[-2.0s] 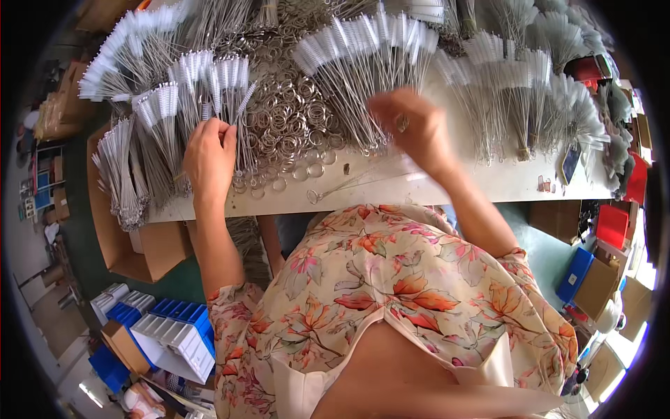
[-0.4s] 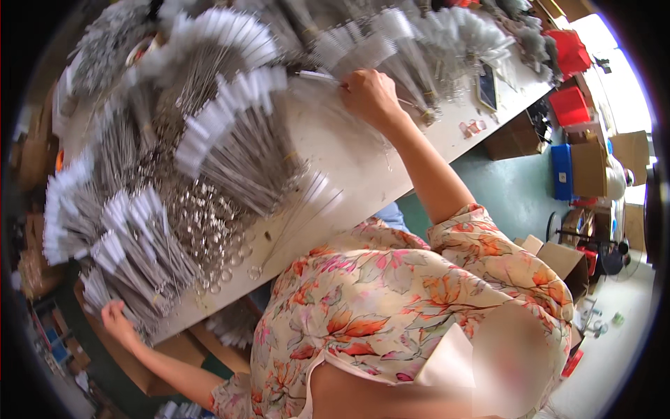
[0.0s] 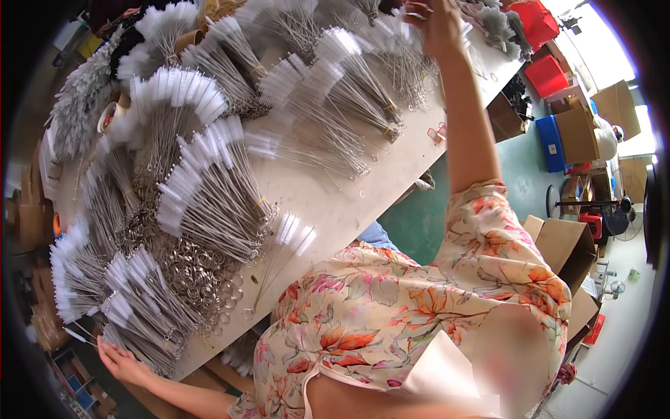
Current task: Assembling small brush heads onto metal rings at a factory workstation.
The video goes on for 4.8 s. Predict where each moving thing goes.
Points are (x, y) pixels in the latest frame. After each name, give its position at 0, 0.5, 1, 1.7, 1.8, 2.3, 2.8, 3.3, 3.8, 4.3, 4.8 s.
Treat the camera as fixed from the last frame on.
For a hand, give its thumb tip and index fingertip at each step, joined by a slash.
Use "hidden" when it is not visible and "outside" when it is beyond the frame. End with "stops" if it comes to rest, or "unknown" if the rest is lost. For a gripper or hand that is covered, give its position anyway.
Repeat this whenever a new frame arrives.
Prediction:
white wire brushes on a metal ring: (280, 259) (280, 259) (280, 259) (280, 259) (280, 259) (280, 259) (273, 264) (267, 269) (205, 315) (188, 307) (191, 322)
bunch of white wire brushes: hidden hidden hidden (236, 288) (238, 276) (193, 281) (246, 292) (312, 245) (216, 315) (172, 331) (170, 340)
left hand: (101, 348)/(97, 340) (125, 309)/(129, 297) (160, 282)/(165, 266) (213, 240)/(201, 238) (225, 240)/(212, 241) (223, 307)/(134, 249) (255, 305)/(243, 296) (242, 311)/(240, 317) (193, 329)/(188, 322) (163, 330)/(134, 321) (141, 340)/(124, 317)
right hand: outside (396, 46)/(396, 42) outside (214, 188)/(205, 203) (210, 192)/(196, 206) (203, 271)/(203, 275) (250, 290)/(261, 294) (290, 268)/(287, 265) (217, 314)/(222, 313) (159, 325)/(162, 320) (158, 328)/(155, 318)

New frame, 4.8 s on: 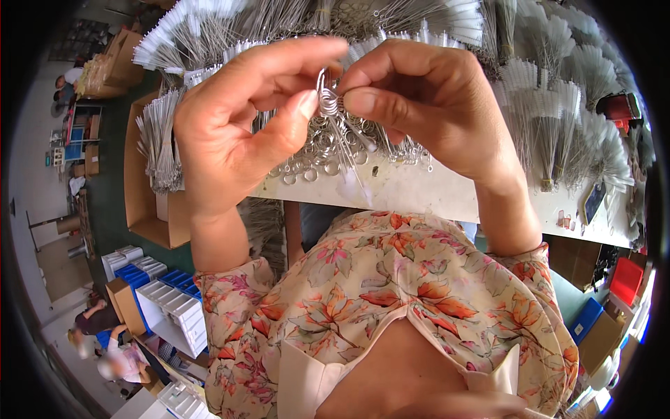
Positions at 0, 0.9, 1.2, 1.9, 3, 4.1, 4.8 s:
white wire brushes on a metal ring: (337, 141) (344, 126) (305, 128) (203, 252) hidden hidden hidden
bunch of white wire brushes: (340, 126) (342, 114) (312, 122) (207, 246) hidden hidden hidden
left hand: (300, 91)/(317, 52) (298, 72)/(314, 64) (272, 73)/(294, 74) (190, 203)/(199, 200) (204, 79)/(217, 73) (275, 5)/(267, 9) (235, 5)/outside
right hand: (354, 101)/(349, 92) (346, 88)/(342, 85) (328, 99)/(329, 97) (342, 158)/(337, 150) (392, 106)/(385, 97) outside (490, 15)/(493, 15)

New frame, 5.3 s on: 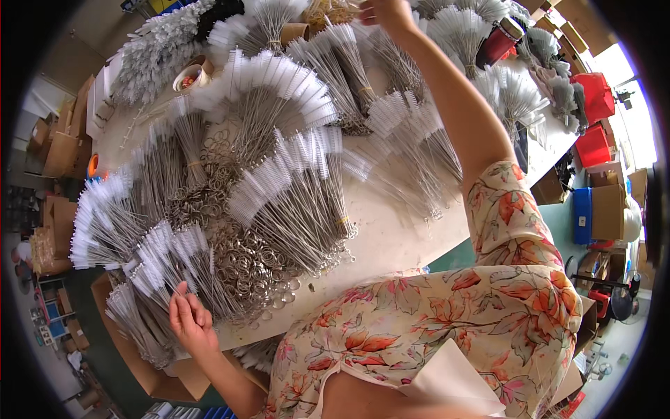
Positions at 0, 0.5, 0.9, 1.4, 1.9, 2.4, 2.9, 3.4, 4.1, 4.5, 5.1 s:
bunch of white wire brushes: hidden hidden (284, 165) (380, 202) (351, 270) (375, 233) (341, 249) (258, 281) (342, 267) (337, 269) (337, 269)
metal split ring: hidden hidden hidden hidden hidden (234, 240) (257, 293) (249, 311) (300, 311) stops
left hand: (177, 296)/(185, 283) (195, 269)/(207, 258) (298, 195)/(296, 181) (339, 267)/(336, 257) (338, 296)/(332, 291) (234, 243)/(230, 245) (243, 296)/(246, 286) (250, 314)/(232, 309) (210, 277)/(203, 276) (212, 272)/(208, 275) (144, 299)/(143, 303)
right hand: outside outside (297, 201)/(279, 185) (369, 217)/(370, 220) (344, 285)/(351, 289) (325, 256)/(324, 252) (279, 307)/(270, 307) (260, 312)/(260, 308) (311, 306)/(305, 306) (275, 195)/(277, 182) (389, 146)/(386, 140)

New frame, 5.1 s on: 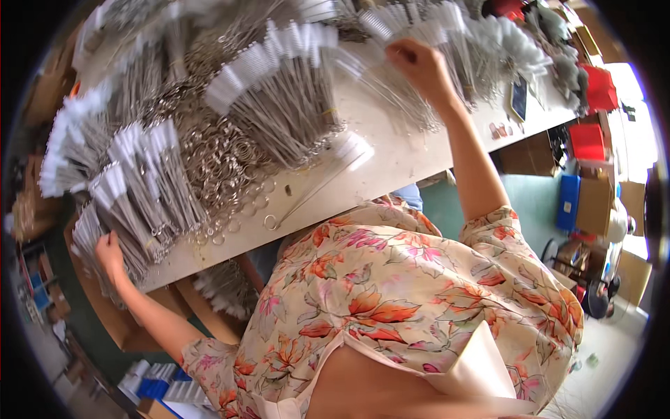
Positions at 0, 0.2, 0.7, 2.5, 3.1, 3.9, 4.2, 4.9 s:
bunch of white wire brushes: (325, 178) (325, 178) (325, 178) (325, 178) (325, 178) (293, 200) (277, 169) (247, 167)
metal split ring: (270, 222) (270, 222) (270, 222) (270, 222) (270, 222) (244, 206) (239, 177) (216, 166)
bunch of white wire brushes: hidden hidden hidden (287, 176) (459, 157) (276, 196) (257, 176) (245, 173)
left hand: (112, 229)/(111, 235) (111, 226)/(114, 232) (95, 237)/(96, 238) (318, 211)/(271, 118) (261, 225)/(255, 226) (242, 203)/(244, 185) (226, 187)/(212, 148) (202, 159)/(216, 142)
right hand: (394, 49)/(390, 45) (382, 78)/(384, 76) (499, 26)/(492, 25) (292, 168)/(292, 174) (408, 169)/(404, 166) (275, 194)/(279, 202) (250, 154)/(245, 160) (250, 156)/(248, 152)

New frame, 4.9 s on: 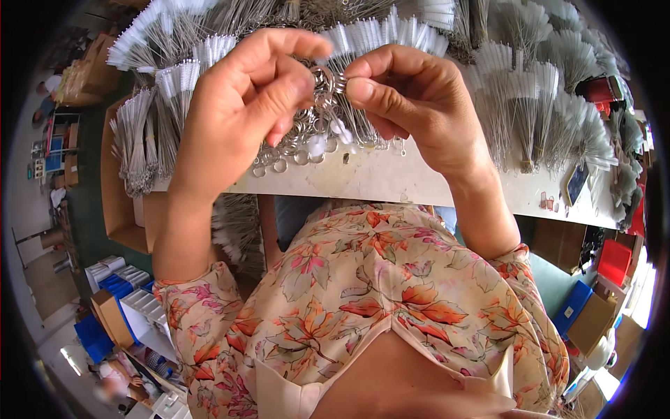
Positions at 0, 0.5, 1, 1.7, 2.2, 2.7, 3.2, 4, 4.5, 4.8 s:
bunch of white wire brushes: (330, 108) (293, 135) (202, 235) (247, 212) hidden hidden hidden hidden hidden hidden
metal split ring: (320, 80) (275, 91) (195, 225) hidden hidden hidden hidden hidden hidden hidden
bunch of white wire brushes: (337, 103) (281, 144) (194, 244) (247, 212) hidden hidden hidden hidden hidden hidden
left hand: (308, 69)/(323, 65) (232, 84)/(266, 76) (180, 223)/(195, 224) (254, 192)/(250, 186) (174, 32)/(178, 30) (174, 22)/(171, 25) outside outside/(247, 0) (224, 67)/(241, 70) (262, 46)/(281, 50)
right hand: (352, 89)/(347, 88) (288, 125)/(290, 113) (306, 148)/(304, 140) (327, 158)/(326, 152) (363, 43)/(355, 39) outside outside outside/(464, 3) (516, 0)/(520, 4) outside

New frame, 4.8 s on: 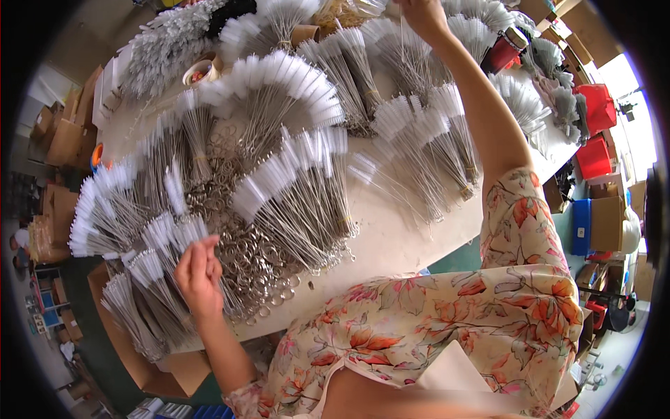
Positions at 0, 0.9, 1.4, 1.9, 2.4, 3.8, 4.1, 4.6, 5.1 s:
bunch of white wire brushes: hidden (362, 237) (336, 274) (377, 245) (257, 270) (282, 265) (283, 263) (284, 268) (252, 296)
metal split ring: hidden hidden hidden (240, 241) (249, 259) (239, 273) (227, 269) (242, 281) (242, 286)
left hand: (196, 246)/(211, 239) (340, 260)/(337, 249) (333, 284)/(330, 280) (241, 242)/(235, 244) (245, 266)/(244, 257) (234, 279)/(232, 260) (229, 273)/(219, 255) (241, 290)/(234, 271) (244, 291)/(230, 275)
right hand: outside/(400, 1) (349, 201)/(340, 209) (345, 272)/(342, 272) (339, 259)/(341, 255) (261, 272)/(259, 269) (257, 287)/(249, 286) (258, 274)/(251, 272) (260, 290)/(252, 292) (259, 300)/(254, 297)

